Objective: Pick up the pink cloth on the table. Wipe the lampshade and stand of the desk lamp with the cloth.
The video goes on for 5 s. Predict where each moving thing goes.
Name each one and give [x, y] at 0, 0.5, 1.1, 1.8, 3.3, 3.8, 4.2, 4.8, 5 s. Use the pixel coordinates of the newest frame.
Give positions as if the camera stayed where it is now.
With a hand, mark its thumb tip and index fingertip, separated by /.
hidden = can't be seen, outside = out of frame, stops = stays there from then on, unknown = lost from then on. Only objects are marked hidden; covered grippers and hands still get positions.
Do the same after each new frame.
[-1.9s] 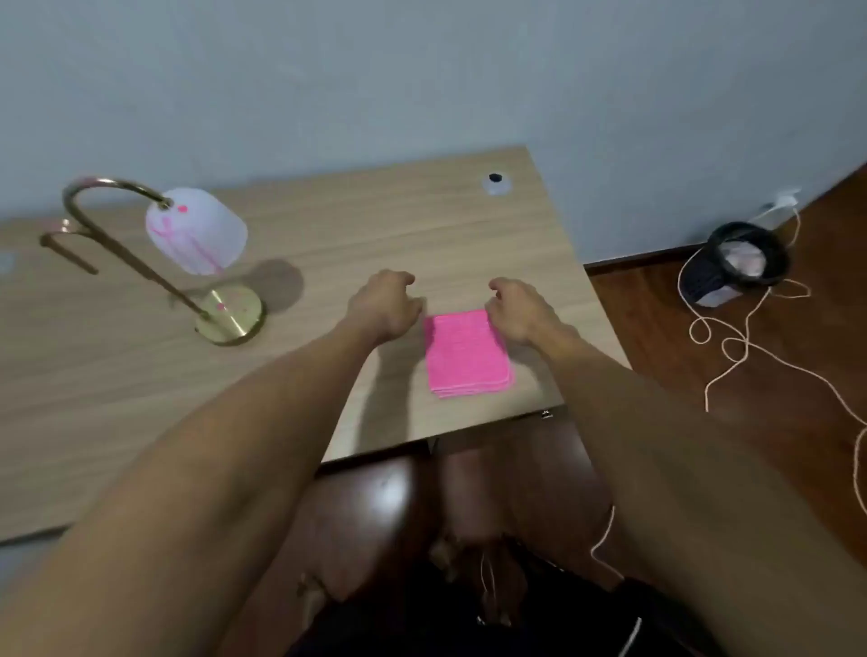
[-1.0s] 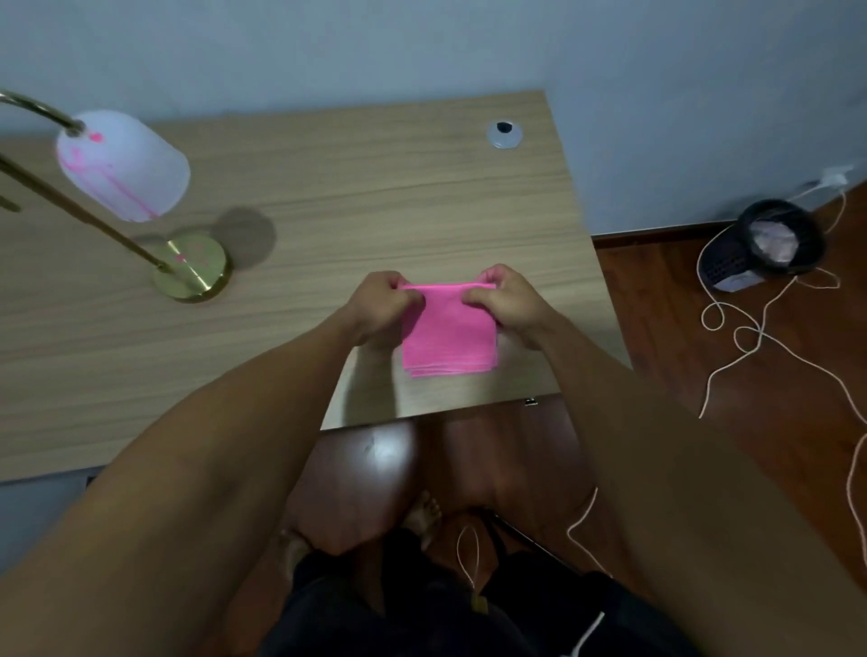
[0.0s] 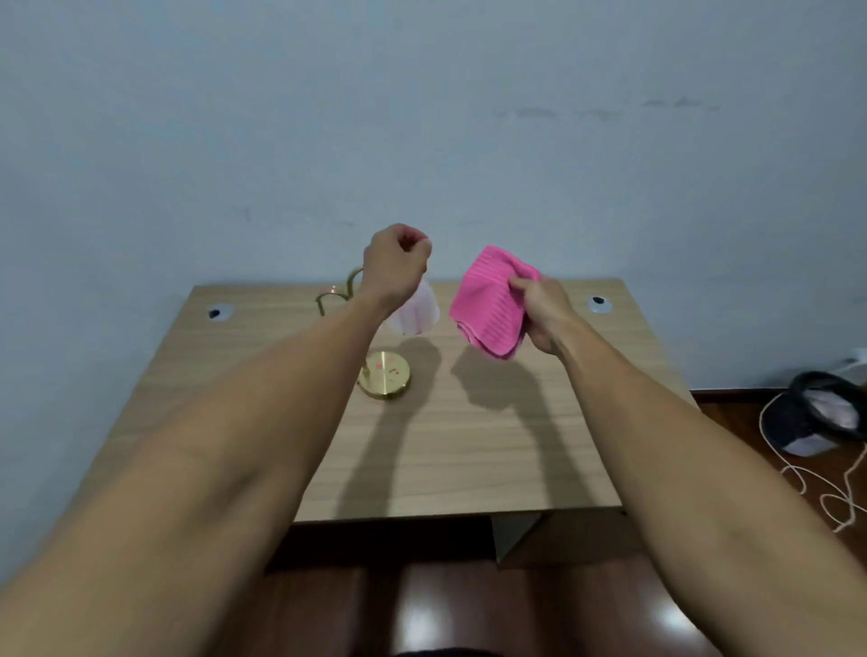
pink cloth: [492, 301] [437, 300] [412, 302] [408, 309] [406, 304] [413, 308] [406, 321] [457, 337] [404, 342]
left hand: [423, 247]/[429, 248] [347, 282]/[337, 266] [352, 279]/[354, 290] stops
right hand: [507, 283]/[500, 265] [440, 276]/[439, 280] [401, 313]/[426, 290] [407, 335]/[411, 295] [389, 323]/[384, 300] [397, 337]/[385, 315] [418, 333]/[399, 317] [470, 332]/[465, 304] [416, 321]/[428, 296]

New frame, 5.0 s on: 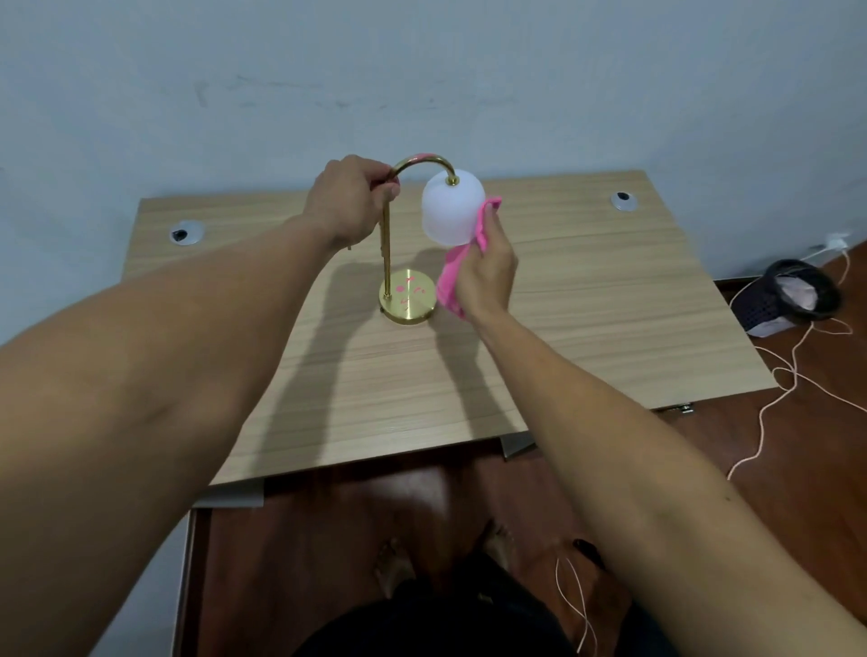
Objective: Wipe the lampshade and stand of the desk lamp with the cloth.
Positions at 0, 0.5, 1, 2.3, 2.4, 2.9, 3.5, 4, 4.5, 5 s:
pink cloth: [465, 259] [448, 307] [442, 274] [441, 173] [435, 177] [442, 184] [410, 203] [408, 201] [408, 243] [456, 177]
left hand: [390, 186]/[396, 198] [389, 189]/[393, 200] [390, 188]/[394, 199] [354, 232]/[353, 235] stops
right hand: [480, 231]/[490, 198] [483, 286]/[479, 263] [442, 295]/[439, 251] [419, 199]/[397, 139] [416, 209]/[383, 147] [424, 228]/[415, 158] [404, 244]/[393, 174] [430, 185]/[413, 166] [440, 217]/[425, 209] [429, 161]/[400, 170]

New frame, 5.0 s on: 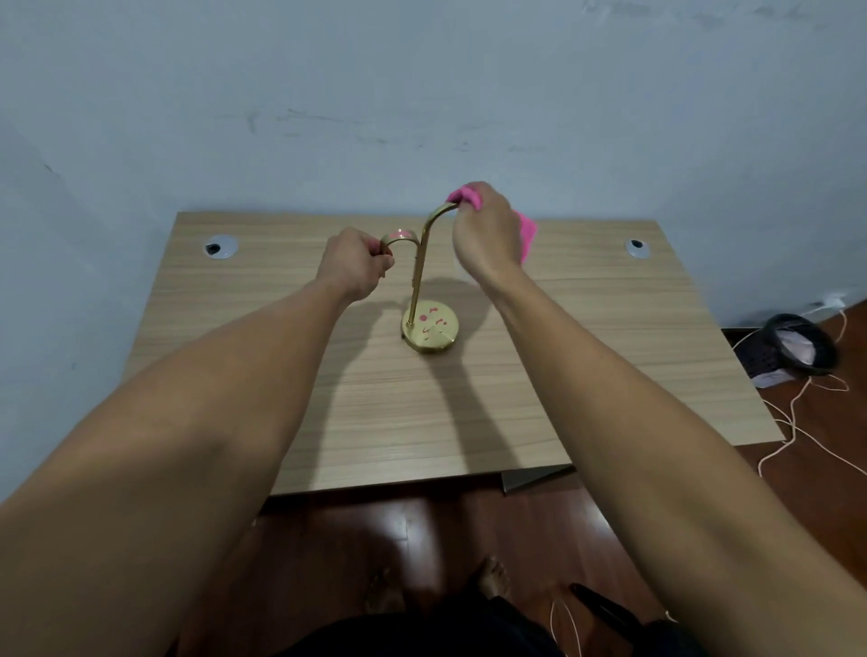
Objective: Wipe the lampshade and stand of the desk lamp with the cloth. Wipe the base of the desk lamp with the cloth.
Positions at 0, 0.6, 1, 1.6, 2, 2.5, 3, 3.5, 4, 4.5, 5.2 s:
pink cloth: [499, 221] [487, 215] [462, 230] [431, 243] [435, 243] [436, 240] [438, 247] [450, 234] [412, 239] [408, 246] [493, 344]
left hand: [388, 261]/[390, 266] [393, 263]/[391, 269] [393, 273]/[389, 265] [379, 272]/[385, 273] [382, 278]/[389, 275] [389, 282]/[390, 275] [398, 284]/[398, 274] [396, 286]/[393, 275] [383, 295]/[394, 280] [382, 297]/[392, 281] [420, 288]/[411, 302]
right hand: [475, 205]/[445, 210] [449, 221]/[427, 220] [413, 227]/[414, 193] [397, 282]/[384, 246] [406, 268]/[393, 248] [410, 263]/[393, 250] [413, 273]/[399, 241] [462, 234]/[458, 217] [410, 296]/[393, 279] [415, 279]/[389, 251] [505, 316]/[486, 326]

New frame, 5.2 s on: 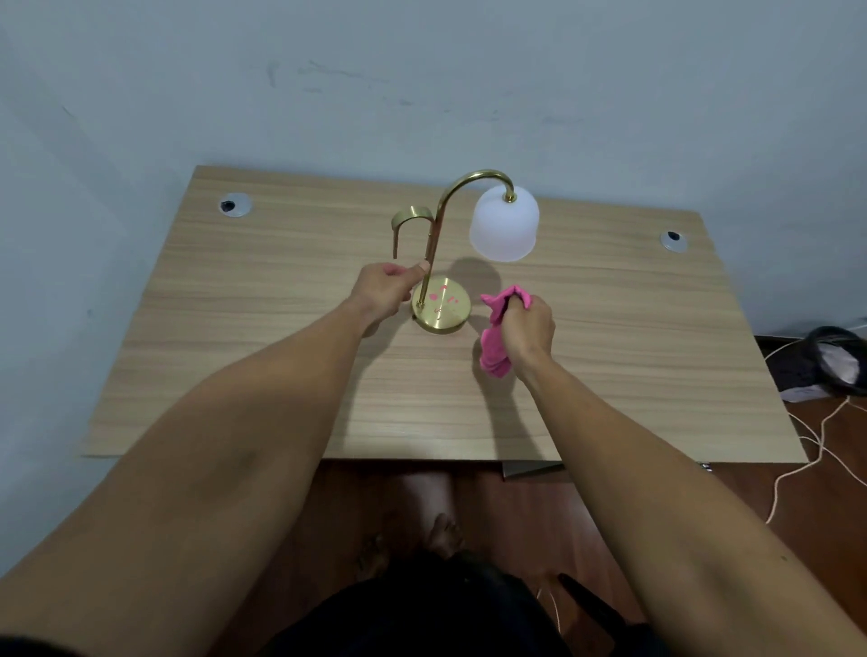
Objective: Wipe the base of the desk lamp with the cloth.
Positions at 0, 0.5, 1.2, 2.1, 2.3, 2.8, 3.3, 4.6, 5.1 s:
pink cloth: [500, 329] [479, 273] [457, 289] [451, 318] [463, 304] [454, 278] [450, 319] [439, 317] [484, 282]
left hand: [427, 263]/[417, 278] [447, 244]/[440, 267] [441, 247]/[429, 271] stops
right hand: [515, 302]/[495, 310] [464, 268]/[456, 278] [429, 305]/[431, 285] [431, 358]/[429, 325] [436, 329]/[440, 300] [432, 301]/[424, 279] [429, 356]/[425, 324] [422, 359]/[416, 329] [477, 297]/[467, 310]

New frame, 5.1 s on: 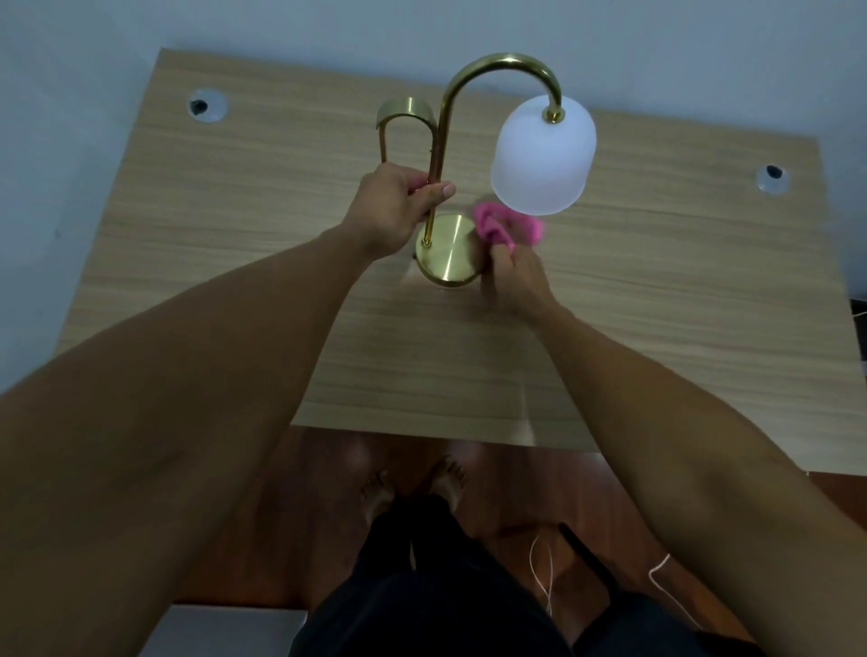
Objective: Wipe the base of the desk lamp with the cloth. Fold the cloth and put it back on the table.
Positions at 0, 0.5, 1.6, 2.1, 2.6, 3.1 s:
pink cloth: [508, 228] [434, 285] [523, 343] [635, 333] [697, 361] [682, 377]
left hand: [451, 183]/[438, 208] [450, 185]/[446, 200] [456, 323]/[464, 313] [584, 275]/[574, 301] [665, 324]/[662, 336] [654, 337]/[636, 339]
right hand: [496, 248]/[484, 262] [413, 297]/[407, 287] [512, 319]/[515, 321] [687, 320]/[682, 311] [757, 314]/[742, 326] [746, 349]/[731, 352]

